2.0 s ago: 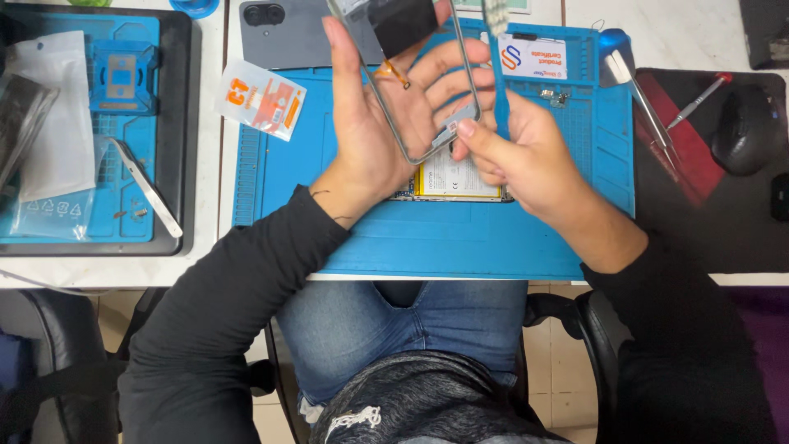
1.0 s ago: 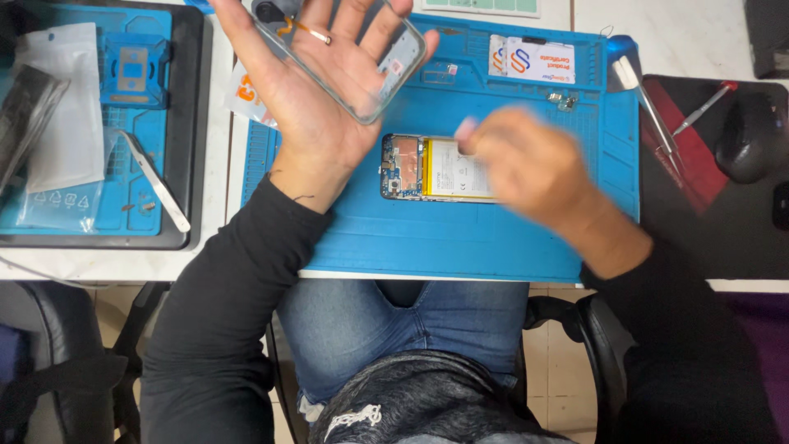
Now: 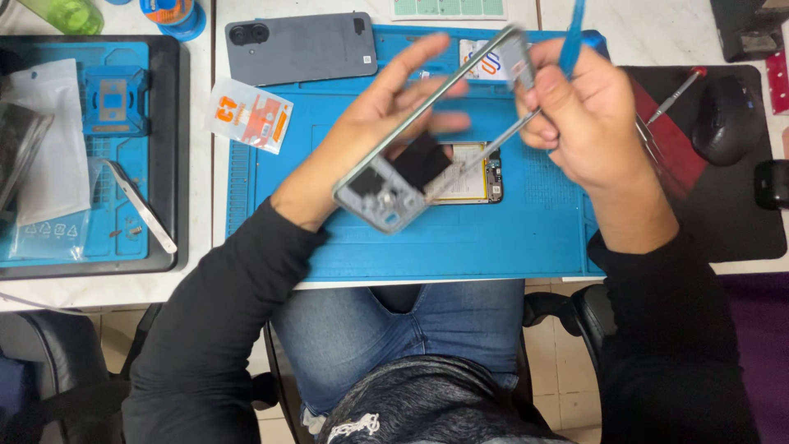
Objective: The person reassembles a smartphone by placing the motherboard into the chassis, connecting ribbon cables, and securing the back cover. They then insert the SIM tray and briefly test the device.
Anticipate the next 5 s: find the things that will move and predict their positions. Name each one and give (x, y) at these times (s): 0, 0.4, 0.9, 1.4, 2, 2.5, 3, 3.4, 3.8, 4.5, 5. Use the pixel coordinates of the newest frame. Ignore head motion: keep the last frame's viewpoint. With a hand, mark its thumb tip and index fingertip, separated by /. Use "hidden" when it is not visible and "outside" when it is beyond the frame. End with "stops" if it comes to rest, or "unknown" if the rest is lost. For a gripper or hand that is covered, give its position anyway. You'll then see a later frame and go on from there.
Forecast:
grey phone midframe: (438, 133) (416, 138) (359, 115) (362, 104) (360, 89) (340, 74) (352, 81) (330, 68) (422, 153) (435, 124) (444, 138)
blue toothbrush: (574, 31) (522, 38) (540, 57) (525, 70) (483, 144) (473, 139) (452, 160) (595, 66) (580, 87) stops
left hand: (432, 110)/(444, 41) (395, 69)/(464, 53) (320, 26)/outside (316, 15)/outside (292, 6)/outside (247, 16)/outside (248, 29)/outside (250, 6)/outside (436, 75)/(469, 103) (403, 70)/(460, 100) (393, 176)/(391, 79)
right hand: (547, 79)/(524, 72) (526, 91)/(522, 59) (555, 83)/(538, 84) (533, 93)/(519, 81) (500, 152)/(491, 145) (483, 154)/(469, 145) (484, 155)/(467, 154) (611, 78)/(607, 54) (465, 188)/(474, 113) (481, 135)/(478, 81) (476, 201)/(465, 92)

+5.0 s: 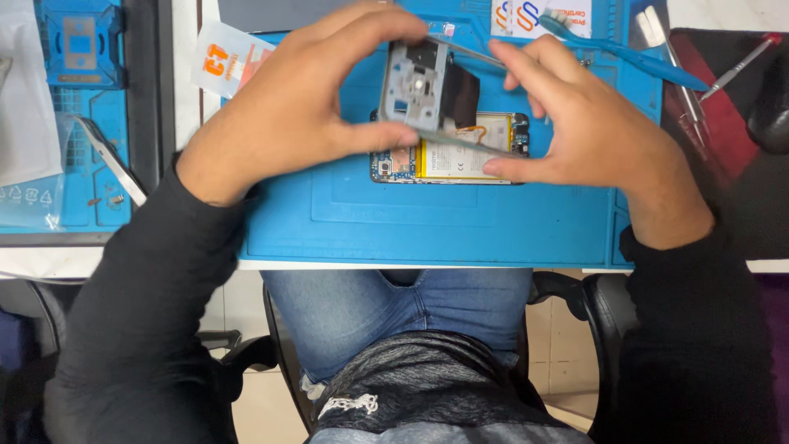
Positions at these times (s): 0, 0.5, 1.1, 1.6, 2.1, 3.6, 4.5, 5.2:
grey phone midframe: (462, 105) (455, 121) (447, 136) (440, 150) (445, 160) stops
left hand: (404, 147)/(408, 32) (401, 175)/(413, 67) (404, 196)/(439, 130) (389, 209)/(405, 144) (394, 217)/(411, 152) (383, 218)/(419, 182) (380, 217)/(418, 181) (390, 212)/(419, 175)
right hand: (491, 176)/(490, 51) (476, 181)/(489, 131) (463, 206)/(449, 161) (466, 222)/(443, 184) (467, 223)/(449, 190) (462, 218)/(447, 196) (458, 218)/(437, 190) (457, 216)/(438, 192)

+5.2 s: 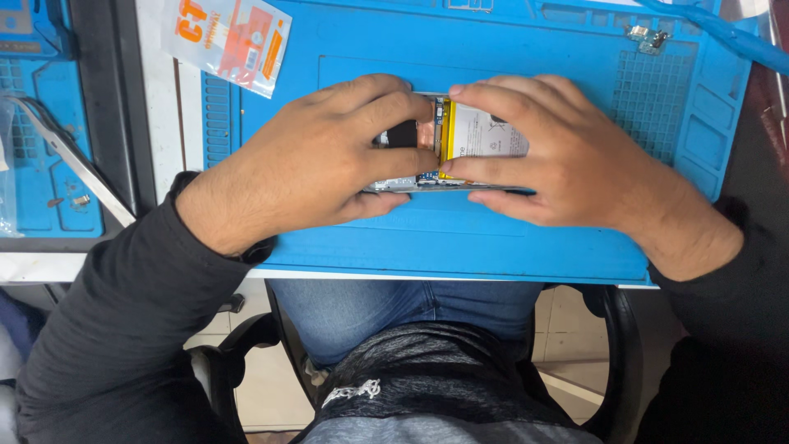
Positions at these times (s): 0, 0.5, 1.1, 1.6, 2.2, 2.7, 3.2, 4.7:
grey phone midframe: (462, 142) (466, 145) (463, 136) (475, 130) (475, 127) (410, 98) (401, 104) (474, 137)
left hand: (400, 201)/(436, 163) (394, 198)/(430, 167) (398, 202)/(437, 67) (403, 192)/(431, 69) (399, 182)/(423, 71) (335, 161)/(328, 34) (318, 170)/(314, 45) (401, 191)/(424, 86)
right hand: (474, 204)/(455, 178) (474, 208)/(458, 175) (481, 197)/(476, 128) (532, 194)/(533, 79) (532, 189)/(538, 78) (548, 193)/(549, 125) (532, 188)/(543, 128) (542, 197)/(569, 75)

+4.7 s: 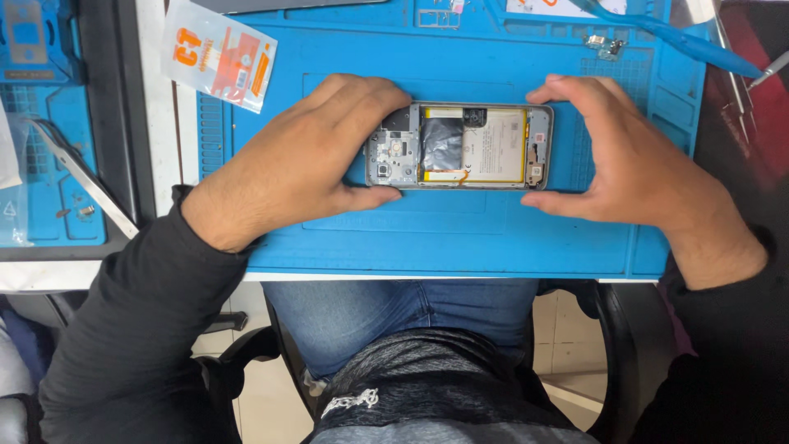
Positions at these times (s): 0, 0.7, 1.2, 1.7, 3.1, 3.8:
grey phone midframe: (459, 146) (461, 145) (461, 144) (460, 134) (440, 99) (453, 112)
phone body with exposed battery: (459, 147) (460, 146) (460, 144) (460, 135) (440, 98) (455, 108)
left hand: (390, 199)/(406, 99) (387, 201)/(399, 110) (391, 200)/(401, 116) (394, 193)/(413, 87) (418, 102)/(380, 86) (436, 117)/(385, 96)
right hand: (530, 202)/(545, 85) (535, 201)/(543, 104) (530, 201)/(543, 97) (523, 190)/(521, 85) (517, 113)/(508, 90) (475, 118)/(468, 98)

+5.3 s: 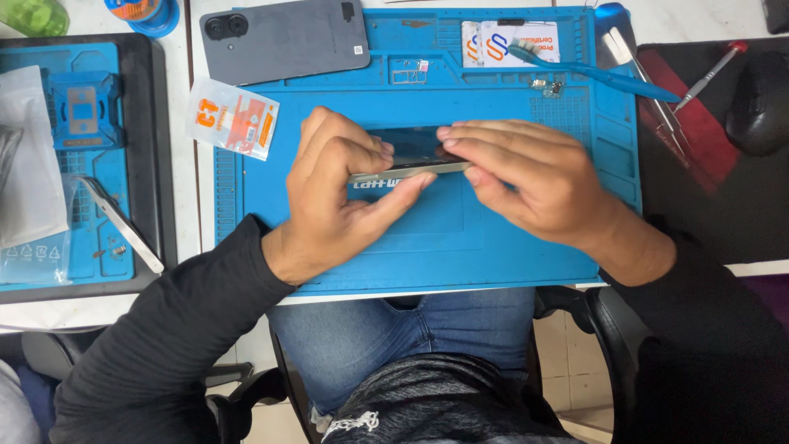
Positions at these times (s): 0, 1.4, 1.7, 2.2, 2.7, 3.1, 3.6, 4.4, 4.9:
grey phone midframe: (438, 165) (467, 193) (467, 109) (451, 122) (451, 154) (442, 121) (430, 132) (443, 146) (432, 118)
phone body with exposed battery: (434, 150) (467, 187) (467, 111) (451, 126) (449, 147) (440, 127) (428, 136) (443, 150) (432, 121)
left hand: (427, 179)/(378, 166) (443, 210)/(462, 168) (409, 148)/(407, 105) (410, 155)/(408, 132) (414, 174)/(411, 156) (372, 128)/(376, 100) (354, 106)/(368, 105) (414, 145)/(392, 143) (343, 98)/(363, 73)
right hand: (462, 168)/(453, 145) (508, 181)/(503, 161) (581, 81)/(551, 73) (553, 104)/(526, 76) (493, 155)/(484, 137) (525, 112)/(494, 108) (506, 123)/(487, 118) (459, 153)/(454, 136) (476, 115)/(459, 94)

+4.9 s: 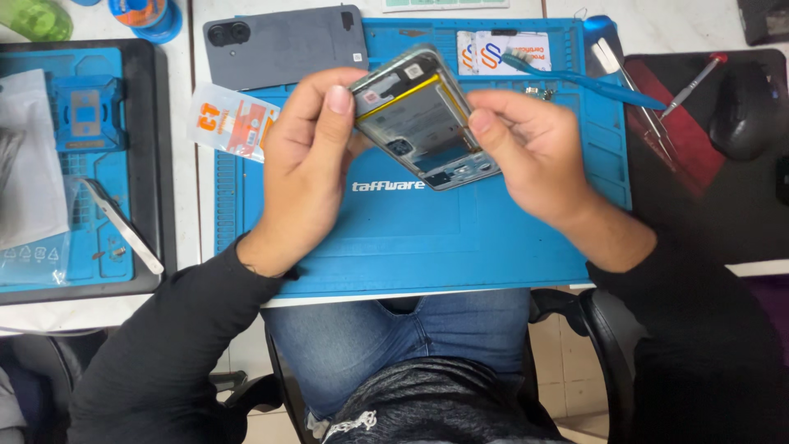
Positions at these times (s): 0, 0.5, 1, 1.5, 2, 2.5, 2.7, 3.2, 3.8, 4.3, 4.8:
grey phone midframe: (429, 123) (427, 151) (450, 170) (454, 173) (449, 164) (459, 151) (463, 132) (415, 103) (418, 135) (436, 153) (437, 136)
phone body with exposed battery: (429, 126) (428, 153) (447, 174) (451, 177) (450, 168) (459, 151) (463, 134) (418, 105) (421, 139) (436, 155) (437, 139)
left hand: (343, 102)/(362, 79) (382, 104)/(402, 94) (432, 144)/(443, 130) (447, 156)/(456, 129) (442, 143)/(450, 107) (443, 152)/(442, 139) (439, 143)/(438, 98) (367, 96)/(365, 82) (394, 125)/(382, 114) (421, 160)/(409, 143) (384, 110)/(390, 105)
right hand: (471, 121)/(454, 101) (479, 143)/(466, 107) (510, 140)/(490, 122) (497, 147)/(492, 138) (496, 128)/(479, 112) (490, 145)/(478, 126) (507, 115)/(498, 97) (531, 65)/(502, 39) (484, 118)/(473, 108) (450, 151)/(449, 139) (466, 116)/(464, 107)

